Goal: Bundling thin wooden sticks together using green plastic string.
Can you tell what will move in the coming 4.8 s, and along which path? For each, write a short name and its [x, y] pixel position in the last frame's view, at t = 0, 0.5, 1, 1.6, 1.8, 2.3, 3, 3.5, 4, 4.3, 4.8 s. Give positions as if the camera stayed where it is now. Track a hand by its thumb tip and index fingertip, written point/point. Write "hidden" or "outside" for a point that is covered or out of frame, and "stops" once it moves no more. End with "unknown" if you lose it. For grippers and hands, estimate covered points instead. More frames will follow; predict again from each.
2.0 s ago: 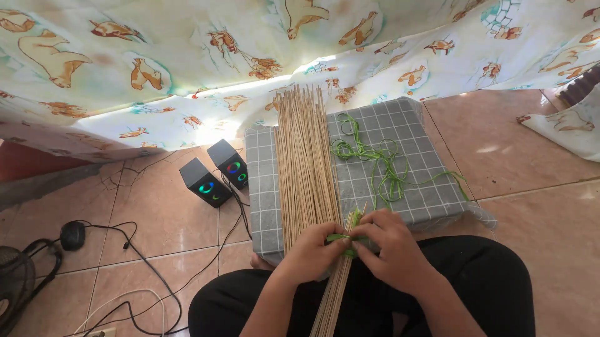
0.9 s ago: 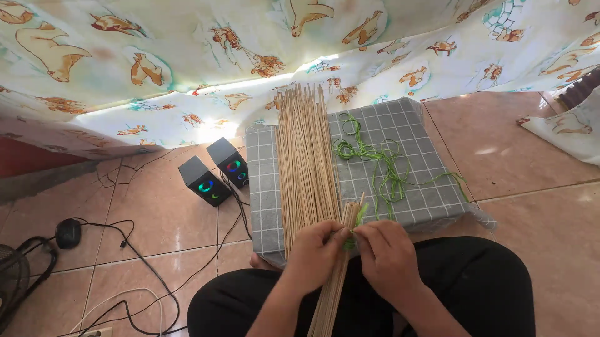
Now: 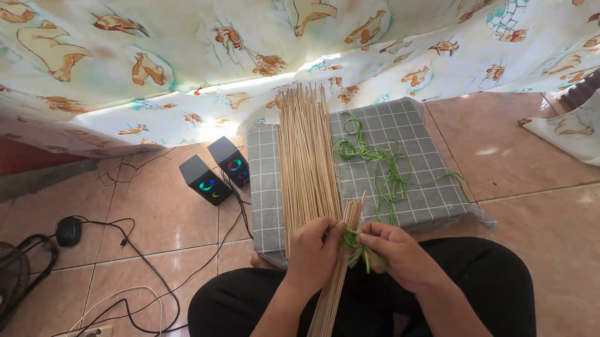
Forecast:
tied bundle of wooden sticks: [332, 288] [328, 285] [332, 283] [347, 292] [346, 297] [347, 299] [359, 250] [239, 175] [282, 154] [296, 145] [429, 137]
green plastic string: [354, 243] [342, 241] [345, 243] [361, 248] [360, 248] [362, 249] [376, 250] [365, 213] [346, 270] [361, 251] [484, 211]
left hand: [340, 228]/[339, 230] [329, 222]/[328, 225] [331, 220]/[333, 225] [376, 270]/[374, 244] [377, 269]/[372, 247] [377, 266]/[374, 250] [359, 272]/[349, 239] [323, 220]/[287, 192] [335, 202]/[332, 203] [320, 204]/[294, 172] [255, 199]/[253, 190]
right hand: [365, 239]/[362, 241] [368, 258]/[379, 275] [371, 232]/[374, 220] [368, 225]/[388, 195] [370, 226]/[381, 207] [374, 225]/[378, 209] [396, 227]/[385, 222] [387, 214]/[382, 211] [349, 285]/[331, 230] [367, 256]/[361, 222] [474, 222]/[472, 199]

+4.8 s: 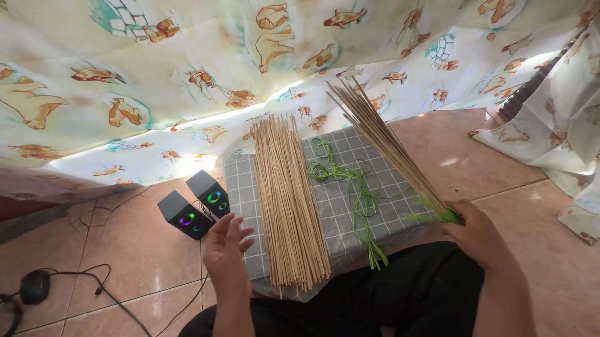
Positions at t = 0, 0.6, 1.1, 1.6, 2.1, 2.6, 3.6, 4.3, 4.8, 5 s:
tied bundle of wooden sticks: [394, 153] [387, 159] [387, 160] [386, 167] stops
green plastic string: [449, 215] [412, 203] stops
left hand: [238, 224]/[236, 216] [274, 220]/[267, 211] [281, 223]/[267, 211] [297, 229]/[293, 217] [301, 233]/[292, 214] [302, 235]/[295, 214] [304, 236]/[298, 219] [307, 237]/[299, 219] [305, 238]/[306, 218] [305, 238]/[304, 219]
right hand: [442, 226]/[438, 205] [409, 213]/[419, 193] [402, 211]/[420, 185] [310, 256]/[327, 222] [317, 255]/[326, 222] [320, 255]/[327, 226] [322, 261]/[330, 226] [321, 261]/[328, 231] [322, 256]/[322, 232] [322, 256]/[317, 236]

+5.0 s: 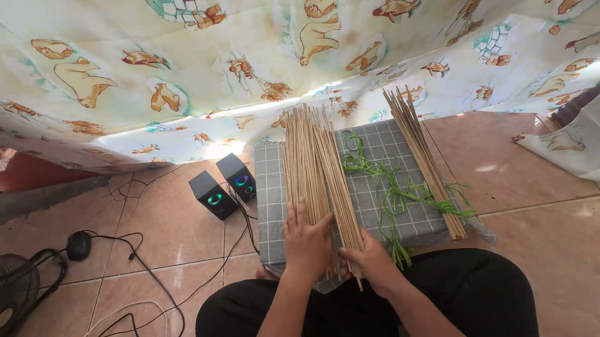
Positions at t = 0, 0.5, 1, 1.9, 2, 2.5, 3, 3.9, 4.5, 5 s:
bundle of thin wooden sticks: [339, 197] [348, 193] [330, 202] [358, 165] [356, 167] [379, 170] [382, 171] [379, 159] [391, 142] [405, 145]
left hand: [328, 233]/[329, 214] [330, 234]/[321, 205] [322, 215]/[319, 199] [376, 213]/[373, 218] [375, 211]/[370, 223] [368, 212]/[367, 223] [371, 217]/[373, 201] [375, 212]/[374, 202] [380, 211]/[375, 220] [370, 219]/[367, 220]
right hand: [345, 253]/[341, 232] [360, 262]/[354, 244] [348, 287]/[337, 256] [412, 265]/[411, 260] [413, 261]/[409, 254] [411, 264]/[425, 269] [389, 257]/[399, 261] [383, 258]/[385, 254] [377, 242]/[397, 182] [342, 208]/[349, 193]

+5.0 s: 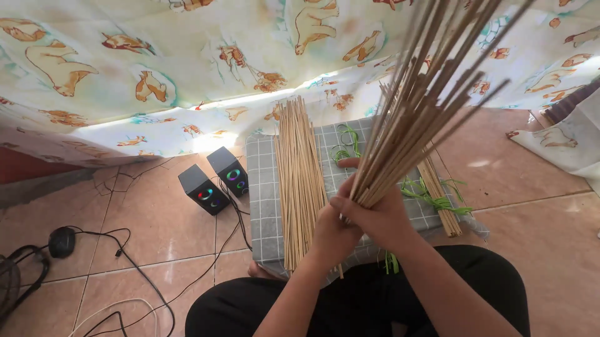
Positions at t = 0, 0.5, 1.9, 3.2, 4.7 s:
bundle of thin wooden sticks: [401, 140] [407, 130] [436, 141] [452, 163] [457, 163]
small bunch of wooden sticks: hidden hidden hidden [288, 199] [307, 151]
left hand: [364, 215]/[361, 217] [369, 214]/[368, 220] [359, 250]/[356, 214] [298, 220]/[295, 225] [294, 225]/[297, 216]
right hand: [336, 204]/[343, 189] [336, 201]/[348, 186] [348, 209]/[351, 204] [357, 210]/[357, 210] [359, 215]/[360, 213]

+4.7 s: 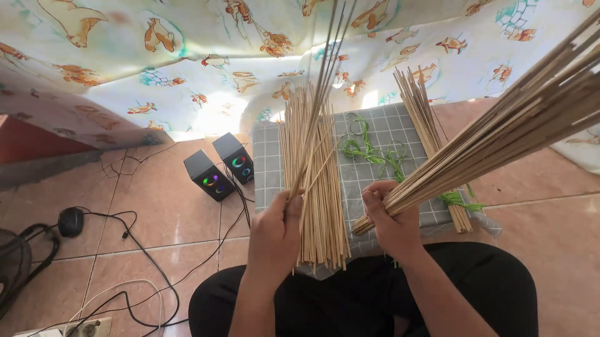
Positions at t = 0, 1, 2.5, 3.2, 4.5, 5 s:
bundle of thin wooden sticks: [478, 145] [479, 141] [462, 143] [464, 140] [276, 107] [192, 114]
long green plastic string: [375, 157] [375, 157] [375, 157] [375, 157] [390, 192] [388, 184]
small bunch of wooden sticks: [314, 126] [359, 131] hidden hidden hidden hidden
single wooden stick: [321, 168] [290, 173] stops
left hand: [297, 204]/[301, 196] [354, 197]/[366, 204] [376, 231]/[377, 187] [377, 232]/[377, 210] [333, 196]/[332, 201] [324, 195]/[324, 201]
right hand: [366, 199]/[367, 196] [369, 193]/[362, 189] [367, 195]/[366, 193] [362, 194]/[366, 188] [392, 203]/[388, 195] [326, 245]/[318, 232]

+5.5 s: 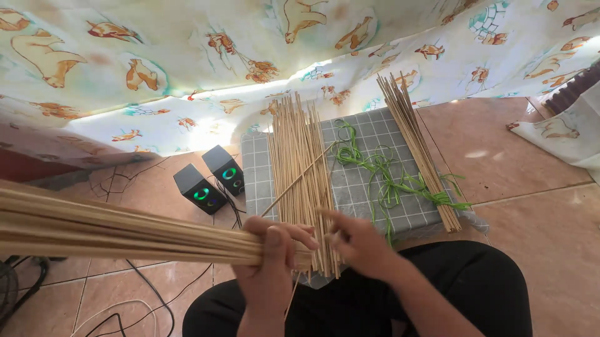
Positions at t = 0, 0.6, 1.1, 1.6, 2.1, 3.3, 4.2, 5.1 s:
bundle of thin wooden sticks: [141, 234] [316, 119] [340, 111] [300, 116] [238, 115] [180, 105] [201, 117] [198, 139]
long green plastic string: [377, 192] [376, 203] [353, 206] [356, 201] [370, 203] [408, 272] [406, 266] [462, 313]
left hand: [280, 227]/[283, 235] [352, 221]/[357, 219] [346, 218]/[343, 208] [326, 213]/[326, 212] [299, 206]/[302, 206] [286, 197]/[287, 197] [297, 203]/[306, 213] [341, 217]/[344, 235]
right hand: [343, 231]/[327, 203] [376, 209]/[368, 199] [364, 221]/[344, 203] [375, 208]/[374, 200] [421, 201]/[413, 188] [559, 276]/[570, 237] [407, 213]/[403, 204] [419, 217]/[367, 202]

